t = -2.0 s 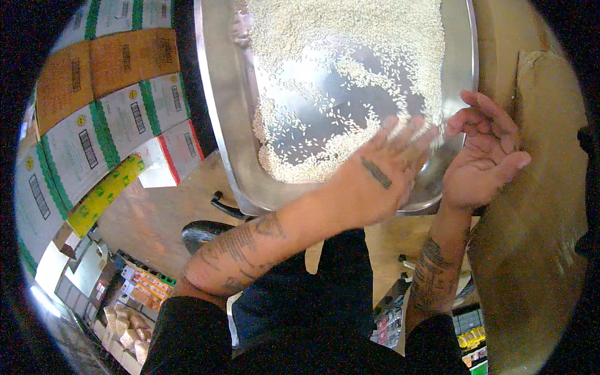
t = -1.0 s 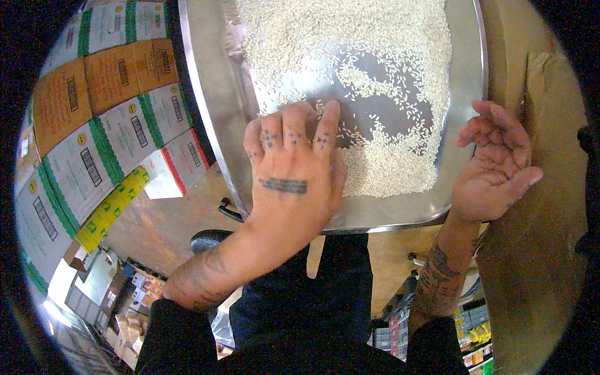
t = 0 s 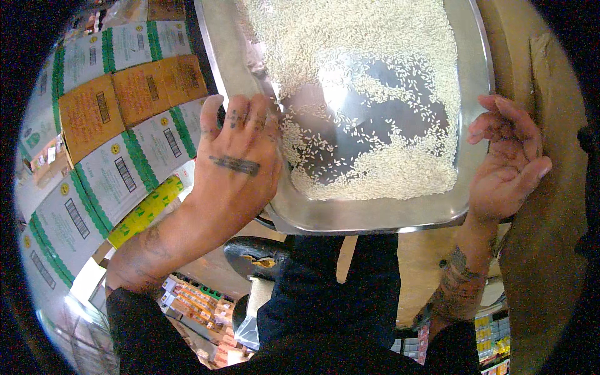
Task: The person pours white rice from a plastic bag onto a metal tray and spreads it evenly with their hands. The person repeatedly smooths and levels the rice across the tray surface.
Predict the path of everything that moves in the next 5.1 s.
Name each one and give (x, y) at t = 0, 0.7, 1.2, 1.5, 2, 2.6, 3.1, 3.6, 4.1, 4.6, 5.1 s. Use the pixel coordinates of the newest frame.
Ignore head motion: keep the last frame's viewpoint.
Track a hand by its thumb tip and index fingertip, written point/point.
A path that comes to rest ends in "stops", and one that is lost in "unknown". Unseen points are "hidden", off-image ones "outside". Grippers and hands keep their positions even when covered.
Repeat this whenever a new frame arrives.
white rice: (354, 64) (354, 64) (360, 64) (361, 53) (352, 39) (355, 47) (355, 41) (342, 19) (338, 24) (339, 24) (339, 35)
left hand: (268, 147)/(272, 116) (258, 178)/(251, 154) (401, 162)/(392, 98) (431, 135)/(444, 86) (413, 151)/(426, 109) (421, 111)/(433, 66) (404, 110)/(400, 61) (413, 166)/(417, 119) (379, 187)/(380, 138) (394, 169)/(396, 140) (389, 180)/(377, 130)
right hand: (555, 172)/(498, 97) (552, 157)/(499, 95) (552, 160)/(495, 95) (556, 186)/(501, 101) (555, 182)/(494, 99) (555, 176)/(494, 95) (551, 165)/(494, 94) unknown

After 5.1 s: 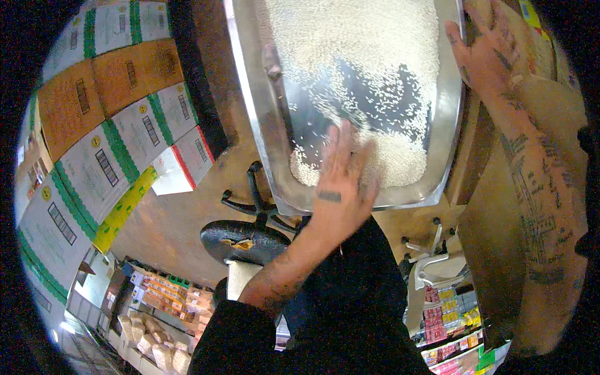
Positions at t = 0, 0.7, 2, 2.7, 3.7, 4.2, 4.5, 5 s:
white rice: (356, 58) (357, 44) (358, 39) (352, 42) (353, 47) (353, 47) (350, 37) (356, 32)
left hand: (374, 171)/(367, 131) (379, 113)/(378, 81) (409, 118)/(420, 94) (370, 127)/(379, 108) (356, 166)/(352, 125) (402, 166)/(406, 131) (424, 140)/(435, 99) (389, 116)/(410, 97)
right hand: (458, 31)/(472, 6) (447, 23)/outside (444, 31)/(461, 10) (448, 28)/(463, 3) (441, 23)/(458, 3) (442, 24)/(462, 5) (449, 31)/outside (444, 30)/(461, 9)

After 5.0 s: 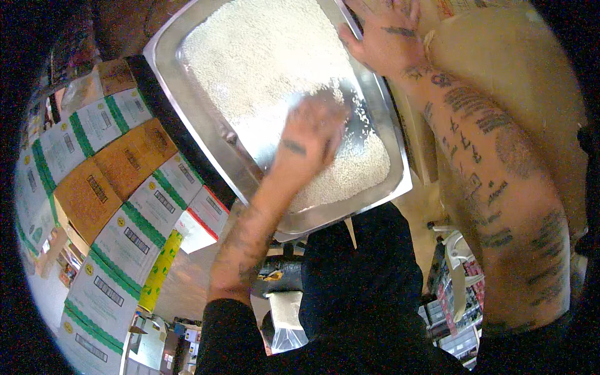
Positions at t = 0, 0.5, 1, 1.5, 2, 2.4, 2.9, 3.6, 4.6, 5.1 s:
white rice: (279, 75) (273, 73) (277, 82) (277, 84) (284, 86) (283, 84) (279, 79) stops
left hand: (337, 131)/(347, 107) (354, 186)/(366, 162) (342, 144)/(339, 112) (333, 144)/(332, 122) (300, 138)/(285, 110) (288, 136)/(265, 113) (301, 133)/(280, 109) (318, 143)/(311, 119) (336, 112)/(328, 84) (345, 118)/(342, 86)

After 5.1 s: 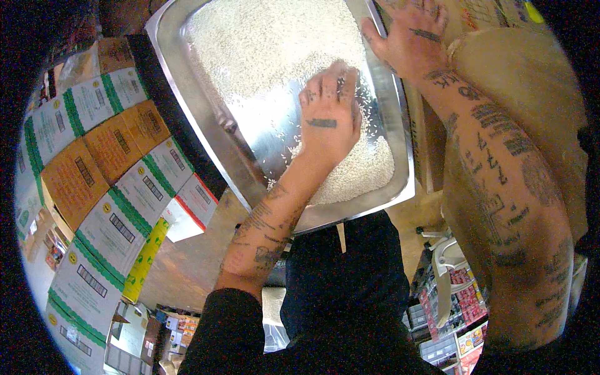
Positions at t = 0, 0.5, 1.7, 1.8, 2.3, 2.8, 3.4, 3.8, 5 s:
white rice: (286, 67) (281, 65) (286, 67) (285, 65) (286, 65) (282, 63) (283, 59) (284, 59) (279, 52)
left hand: (352, 116)/(353, 83) (368, 116)/(370, 84) (285, 123)/(281, 98) (292, 121)/(291, 97) (336, 134)/(330, 101) (357, 151)/(350, 116) (369, 106)/(353, 69) (366, 128)/(362, 100) (325, 79)/(334, 47)

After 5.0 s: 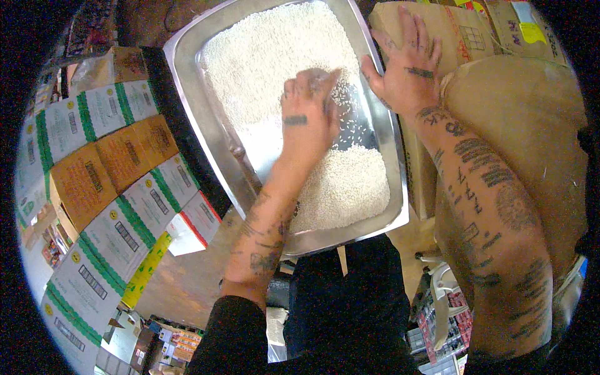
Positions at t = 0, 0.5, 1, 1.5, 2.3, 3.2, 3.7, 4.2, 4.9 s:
left hand: (328, 111)/(337, 81) (306, 118)/(309, 96) (299, 127)/(295, 106) (295, 145)/(281, 121) (332, 200)/(298, 168) (343, 166)/(327, 125) (364, 167)/(348, 130) (379, 150)/(368, 113) (329, 141)/(312, 106)

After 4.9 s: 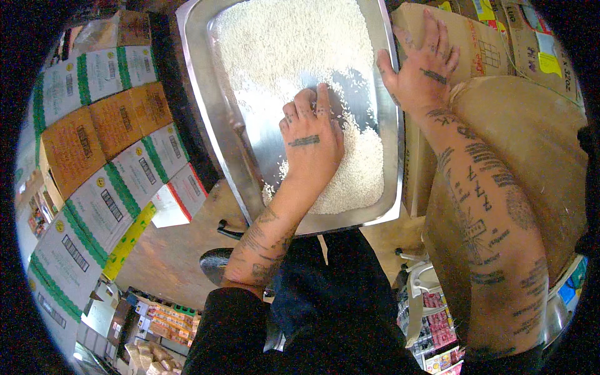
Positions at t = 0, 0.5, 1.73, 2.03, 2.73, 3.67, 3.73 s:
left hand: (331, 127)/(319, 90) (331, 124)/(324, 85) (310, 150)/(316, 108) (306, 164)/(287, 130) (280, 192)/(240, 164) (273, 154)/(193, 148) (273, 154)/(195, 147)
right hand: (382, 51)/(395, 26) (388, 61)/(402, 26) (387, 56)/(402, 25) (381, 48)/(393, 19) (389, 60)/(403, 28) stops

